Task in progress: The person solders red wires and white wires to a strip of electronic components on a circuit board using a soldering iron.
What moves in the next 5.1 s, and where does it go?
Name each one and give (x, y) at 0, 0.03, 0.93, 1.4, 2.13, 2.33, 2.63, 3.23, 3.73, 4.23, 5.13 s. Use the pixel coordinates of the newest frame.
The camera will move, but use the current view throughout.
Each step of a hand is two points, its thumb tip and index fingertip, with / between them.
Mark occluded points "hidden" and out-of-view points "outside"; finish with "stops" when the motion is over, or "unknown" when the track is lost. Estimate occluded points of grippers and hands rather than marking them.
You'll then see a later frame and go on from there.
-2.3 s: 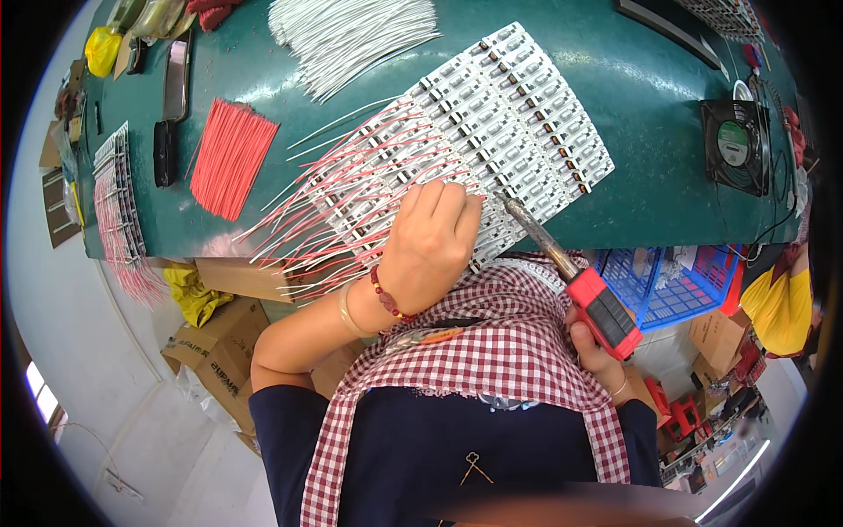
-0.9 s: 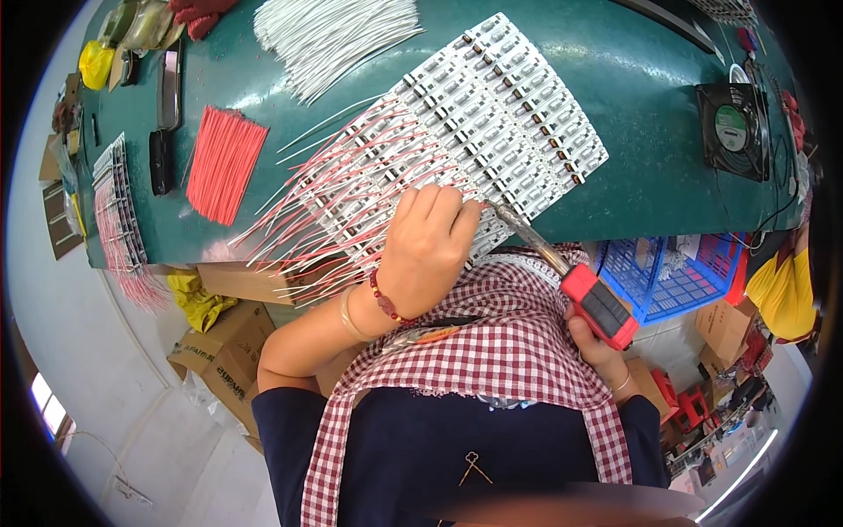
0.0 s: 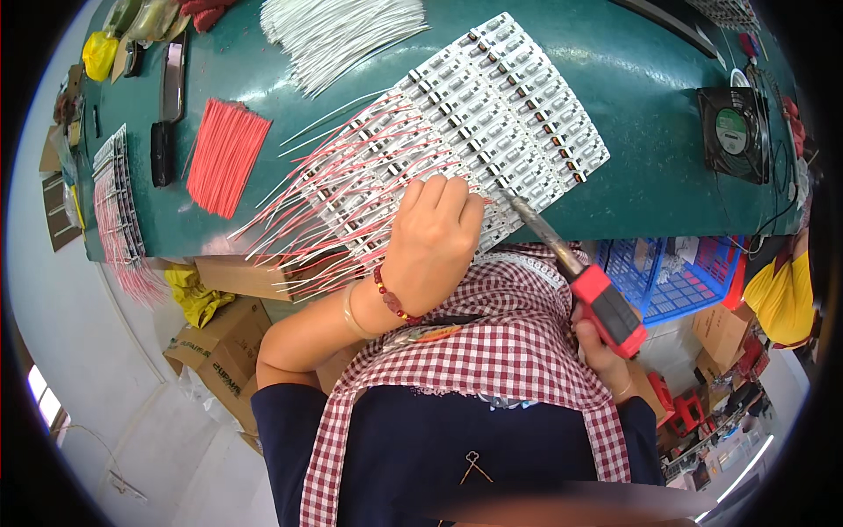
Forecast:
red soldering gun: (593, 286) (600, 285) (777, 191) (644, 279) (589, 277) (591, 280) (601, 284) (598, 291) (587, 291) (584, 295) (626, 279)
left hand: (468, 215)/(475, 207) (468, 215)/(475, 207) (459, 215)/(464, 206) (470, 204)/(473, 205) (480, 204)/(477, 204) (481, 203)/(477, 203) (481, 203)/(477, 204) (484, 216)/(487, 211) (486, 211)/(485, 211) (486, 209)/(485, 211) (278, 132)/(270, 130)
right hand: (571, 324)/(576, 307) (576, 325)/(581, 307) (770, 193)/(764, 189) (627, 315)/(627, 275) (570, 311)/(573, 298) (571, 313)/(575, 302) (578, 319)/(577, 308) (578, 324)/(578, 318) (570, 320)/(575, 309) (569, 323)/(576, 310) (601, 316)/(602, 279)

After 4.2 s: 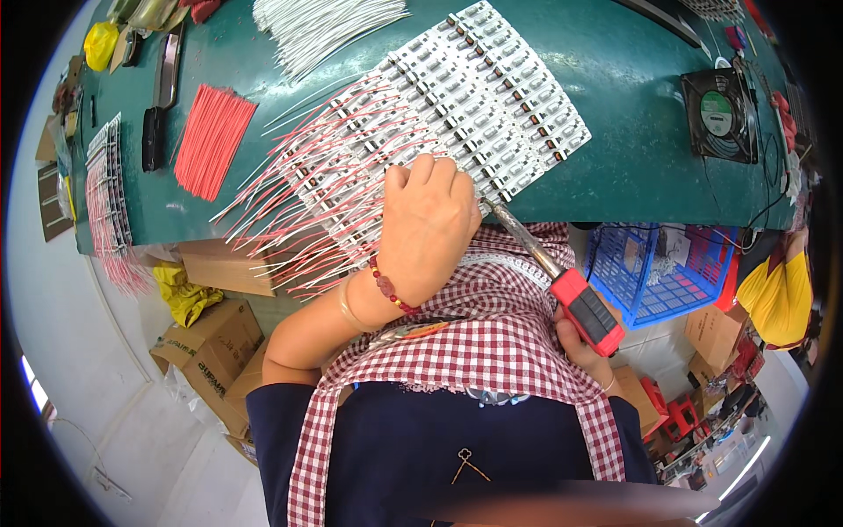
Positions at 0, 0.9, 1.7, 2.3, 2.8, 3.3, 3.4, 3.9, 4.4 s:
red soldering gun: (570, 289) (615, 271) (601, 290) (578, 291) (577, 288) (616, 281) (644, 259) (634, 159) (665, 176)
white circuit board panel: (440, 136) (440, 136) (440, 136) (440, 136) (440, 136) (440, 136) (440, 136) (409, 160) (404, 171)
left hand: (463, 196)/(461, 196) (257, 120)/(250, 119) (457, 220)/(456, 215) (461, 215)/(461, 210) (460, 212)/(462, 206) (459, 211)/(460, 206) (459, 216)/(461, 200) (425, 257)/(414, 180) (369, 14)/(367, 5)
right hand: (554, 318)/(562, 304) (589, 309)/(589, 272) (579, 318)/(576, 300) (561, 316)/(564, 305) (560, 316)/(565, 300) (598, 315)/(590, 276) (631, 299)/(611, 250) (627, 184)/(596, 161) (657, 205)/(629, 180)

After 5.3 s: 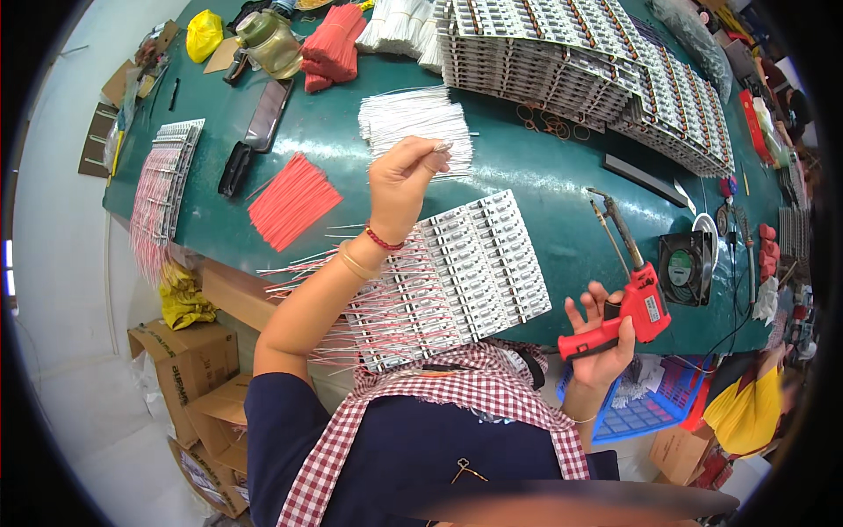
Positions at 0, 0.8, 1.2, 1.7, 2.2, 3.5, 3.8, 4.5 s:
red soldering gun: (639, 298) (617, 287) (557, 272) (548, 277) (549, 285) (545, 286) (562, 287) (548, 281)
small bunch of white wires: (419, 152) (409, 200) (389, 220) stops
left hand: (438, 153)/(447, 144) (444, 210)/(454, 202) (440, 224)/(460, 211) (440, 227)/(461, 214) (442, 227)/(460, 214) stops
right hand: (631, 321)/(614, 299) (607, 311)/(591, 289) (543, 303)/(539, 290) (530, 308)/(536, 306) (523, 324)/(531, 313) (519, 329)/(538, 313) (532, 324)/(542, 312) (522, 319)/(533, 306)

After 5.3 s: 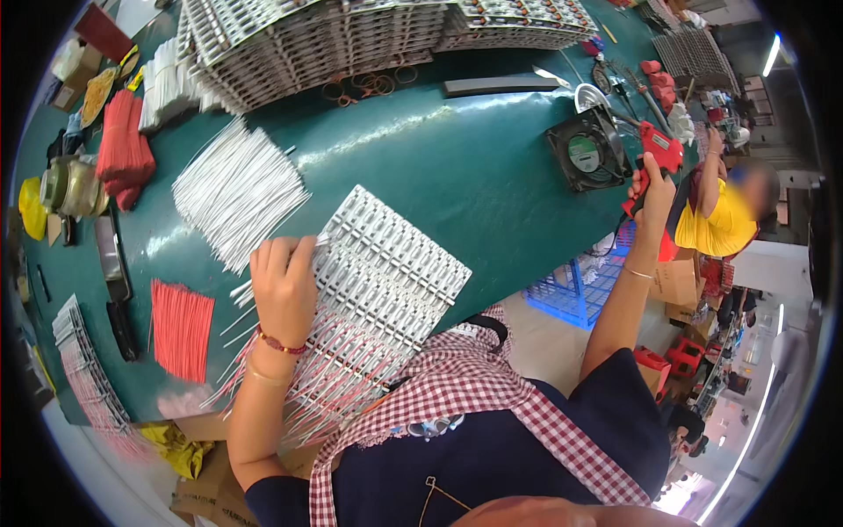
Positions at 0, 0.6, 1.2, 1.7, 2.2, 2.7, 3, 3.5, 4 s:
red soldering gun: (656, 148) (495, 246) (459, 258) (469, 260) (470, 269) (469, 273) (475, 274) (485, 273) (485, 277)
small bunch of white wires: (250, 286) (266, 288) (267, 289) (267, 290) (267, 284) (269, 289) (269, 290) (270, 292) (275, 296)
left hand: (303, 258)/(309, 238) (316, 264)/(331, 241) (316, 264)/(328, 243) (318, 264)/(329, 244) (327, 266)/(334, 247) (328, 267)/(336, 249) (330, 267)/(336, 249) (331, 270)/(337, 251) (336, 274)/(345, 253)
right hand: (657, 158)/(654, 160) (501, 284)/(490, 260) (455, 308)/(453, 290) (463, 308)/(459, 292) (464, 315)/(460, 308) (462, 318)/(461, 308) (465, 320)/(464, 310) (470, 322)/(467, 305) (476, 318)/(470, 319)

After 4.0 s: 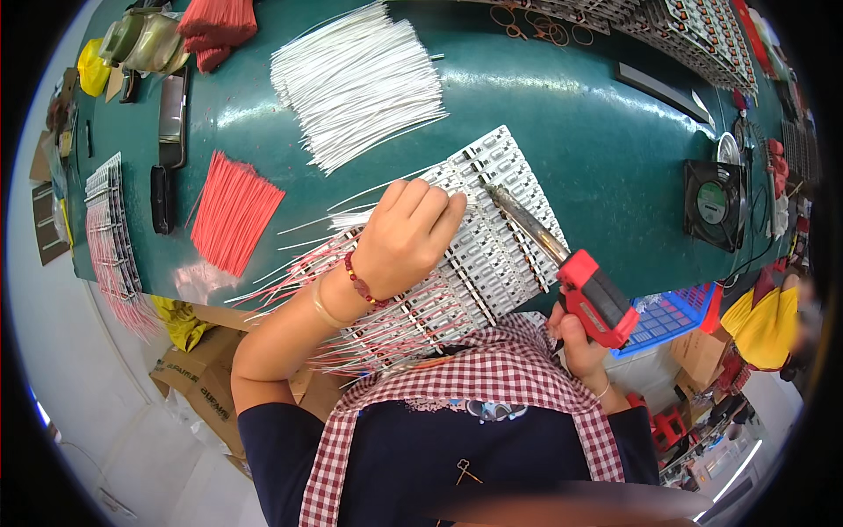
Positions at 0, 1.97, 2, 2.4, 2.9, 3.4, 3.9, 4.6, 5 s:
red soldering gun: (582, 279) (573, 295) (573, 295) (574, 298) (583, 304) (571, 304) (577, 308) (567, 312) (569, 315)
small bunch of white wires: (358, 219) (369, 221) (369, 221) (370, 221) (372, 219) (379, 220) stops
left hand: (437, 217)/(459, 198) (451, 240)/(463, 214) (451, 240)/(463, 214) (452, 241)/(463, 215) (455, 240)/(470, 216) (459, 249)/(470, 224) (454, 243)/(475, 224) (465, 256)/(478, 234) (466, 257)/(477, 236)
right hand: (557, 318)/(551, 315) (545, 332)/(546, 321) (544, 332)/(546, 320) (545, 335)/(546, 323) (557, 338)/(555, 319) (549, 337)/(548, 327) (553, 341)/(551, 334) (547, 345)/(547, 336) (549, 347)/(549, 340)

